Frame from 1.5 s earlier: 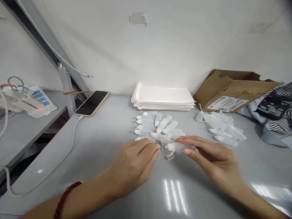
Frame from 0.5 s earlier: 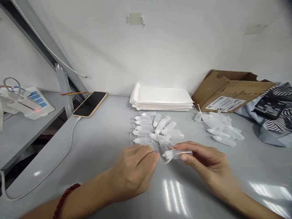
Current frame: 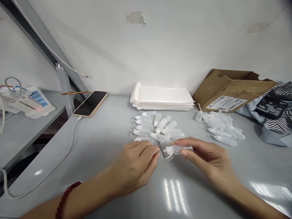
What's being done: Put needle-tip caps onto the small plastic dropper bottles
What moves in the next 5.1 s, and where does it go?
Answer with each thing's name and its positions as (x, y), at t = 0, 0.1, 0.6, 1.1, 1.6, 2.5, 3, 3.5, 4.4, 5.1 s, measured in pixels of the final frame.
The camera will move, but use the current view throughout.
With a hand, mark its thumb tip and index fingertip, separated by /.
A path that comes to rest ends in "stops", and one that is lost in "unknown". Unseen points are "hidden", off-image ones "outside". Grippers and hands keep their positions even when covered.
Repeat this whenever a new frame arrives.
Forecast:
small translucent dropper bottle: (179, 150) (177, 151) (176, 153) (158, 132) stops
small translucent dropper bottle: hidden hidden hidden hidden (203, 115) (202, 115) (182, 144) (180, 172) (190, 163) (192, 167)
left hand: (155, 154)/(160, 155) (154, 155)/(161, 157) (154, 156)/(160, 158) (145, 137)/(149, 137) (147, 140)/(150, 141) (149, 142)/(151, 143) (156, 153)/(166, 138) (159, 158)/(168, 149) (163, 162)/(166, 165) (162, 164)/(168, 166)
right hand: (181, 151)/(176, 146) (180, 151)/(174, 147) (176, 155)/(169, 152) (196, 120)/(195, 115) (197, 122)/(194, 121) (200, 121)/(194, 122) (187, 151)/(181, 150) (186, 170)/(182, 174) (181, 162)/(182, 161) (180, 167)/(180, 166)

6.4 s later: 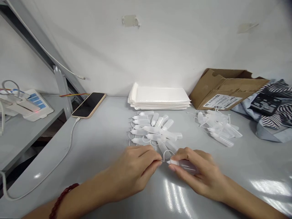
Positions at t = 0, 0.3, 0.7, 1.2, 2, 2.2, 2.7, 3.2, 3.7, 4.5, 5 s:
small translucent dropper bottle: (184, 165) (182, 168) (180, 168) (179, 169) (154, 137) (155, 145) stops
small translucent dropper bottle: hidden hidden hidden hidden hidden (199, 119) (195, 126) (193, 126) (179, 150) (174, 151) (173, 150)
left hand: (158, 161)/(161, 164) (154, 166)/(160, 172) (151, 168)/(157, 178) (152, 170)/(162, 176) (146, 139)/(148, 131) (146, 140)/(149, 133) (145, 140)/(150, 134) (146, 142)/(150, 138) (155, 156)/(161, 141) (170, 183)/(172, 165) (163, 173)/(166, 170)
right hand: (174, 164)/(173, 163) (170, 169)/(172, 168) (169, 169)/(169, 170) (168, 170)/(168, 170) (192, 126)/(193, 122) (194, 126)/(192, 123) (191, 127)/(189, 130) (189, 127)/(188, 129) (184, 161)/(182, 170) (182, 162)/(175, 168) (181, 159)/(174, 168)

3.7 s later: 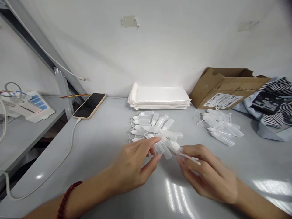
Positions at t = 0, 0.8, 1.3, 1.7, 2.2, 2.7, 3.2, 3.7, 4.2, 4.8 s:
small translucent dropper bottle: (180, 150) (174, 150) (173, 150) (173, 152) (174, 158) (175, 159) (175, 159) (174, 164) (174, 169) (174, 173)
left hand: (155, 156)/(161, 140) (171, 183)/(172, 164) (163, 173)/(166, 170) (157, 156)/(160, 160) (159, 150)/(158, 158) (159, 150)/(159, 159) (160, 150)/(159, 158) (158, 154)/(157, 163) (159, 161)/(158, 170) (161, 165)/(158, 175)
right hand: (185, 161)/(183, 169) (182, 162)/(175, 167) (181, 159)/(174, 167) (183, 162)/(173, 168) (186, 170)/(174, 174) (185, 171)/(174, 176) (186, 172)/(175, 176) (185, 173)/(177, 181) (184, 177)/(176, 188) (182, 180)/(174, 188)

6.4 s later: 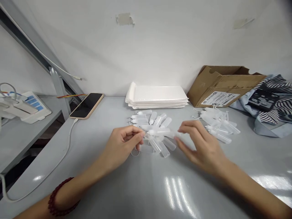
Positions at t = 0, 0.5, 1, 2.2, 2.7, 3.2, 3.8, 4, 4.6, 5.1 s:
small translucent dropper bottle: (159, 131) (153, 132) stops
small translucent dropper bottle: (221, 137) (221, 137) (219, 133) (184, 161) (189, 144) (187, 153) (186, 154) (186, 154) (185, 158) (184, 159)
left hand: (145, 133)/(145, 140) (140, 129)/(140, 123) (143, 132)/(143, 127) (159, 162)/(165, 159) (157, 155)/(157, 163) (158, 159)/(160, 163) (158, 158)/(159, 164) (159, 158)/(159, 164) (158, 161)/(159, 168) (159, 164)/(160, 170)
right hand: (178, 137)/(178, 132) (203, 122)/(208, 123) (213, 132)/(217, 134) (182, 167)/(176, 163) (186, 141)/(181, 143) (182, 151)/(176, 153) (181, 152)/(176, 154) (181, 152)/(175, 154) (176, 155)/(173, 160) (176, 155)/(173, 161)

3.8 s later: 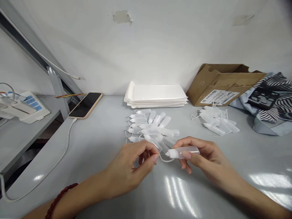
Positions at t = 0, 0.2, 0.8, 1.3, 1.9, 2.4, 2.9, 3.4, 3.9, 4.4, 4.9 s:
small translucent dropper bottle: (184, 153) (184, 153) (183, 157) (182, 158) (181, 160) (178, 157) (153, 145) (154, 148) (154, 148) (154, 148) hidden
small translucent dropper bottle: hidden hidden hidden hidden hidden hidden hidden (210, 118) (205, 118) (184, 132) (173, 161)
small translucent dropper bottle: hidden hidden hidden hidden hidden hidden hidden hidden hidden (183, 139) (185, 182)
left hand: (157, 157)/(157, 163) (157, 157)/(157, 163) (156, 160)/(157, 167) (157, 163)/(159, 169) (157, 164)/(158, 172) (155, 164)/(158, 169) (142, 136)/(142, 141) (143, 135)/(137, 143) (143, 136)/(141, 141) (151, 147)/(154, 142) (161, 166)/(170, 149)
right hand: (179, 151)/(174, 153) (179, 151)/(173, 153) (174, 154)/(171, 159) (174, 154)/(171, 160) (173, 156)/(172, 161) (170, 158)/(170, 160) (215, 117)/(216, 115) (205, 118)/(205, 117) (201, 120)/(201, 120) (189, 129)/(184, 132) (180, 158)/(172, 154)

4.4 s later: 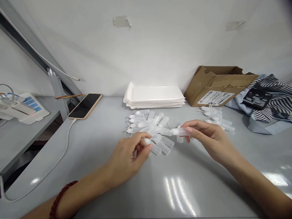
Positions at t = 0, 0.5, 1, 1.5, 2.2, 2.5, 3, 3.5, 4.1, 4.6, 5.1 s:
small translucent dropper bottle: (181, 131) (171, 158) (171, 150) (176, 135) (178, 136) (177, 141) (175, 146) (174, 148) (174, 147) (173, 148) (173, 149)
small translucent dropper bottle: (180, 137) (182, 178) stops
left hand: (150, 146)/(153, 141) (159, 164)/(168, 147) (155, 160)/(157, 164) (149, 144)/(153, 145) (155, 155)/(159, 156) (151, 151)/(154, 155) (151, 153)/(155, 158) (151, 152)/(154, 157) (151, 152)/(154, 158) (151, 154)/(156, 159) (150, 155)/(156, 159)
right hand: (186, 128)/(181, 131) (177, 156)/(169, 152) (176, 149)/(169, 149) (181, 134)/(175, 136) (183, 134)/(177, 137) (182, 137)/(177, 141) (179, 141)/(174, 144) (177, 143)/(174, 146) (178, 142)/(175, 146) (176, 142)/(172, 146) (175, 144)/(172, 147)

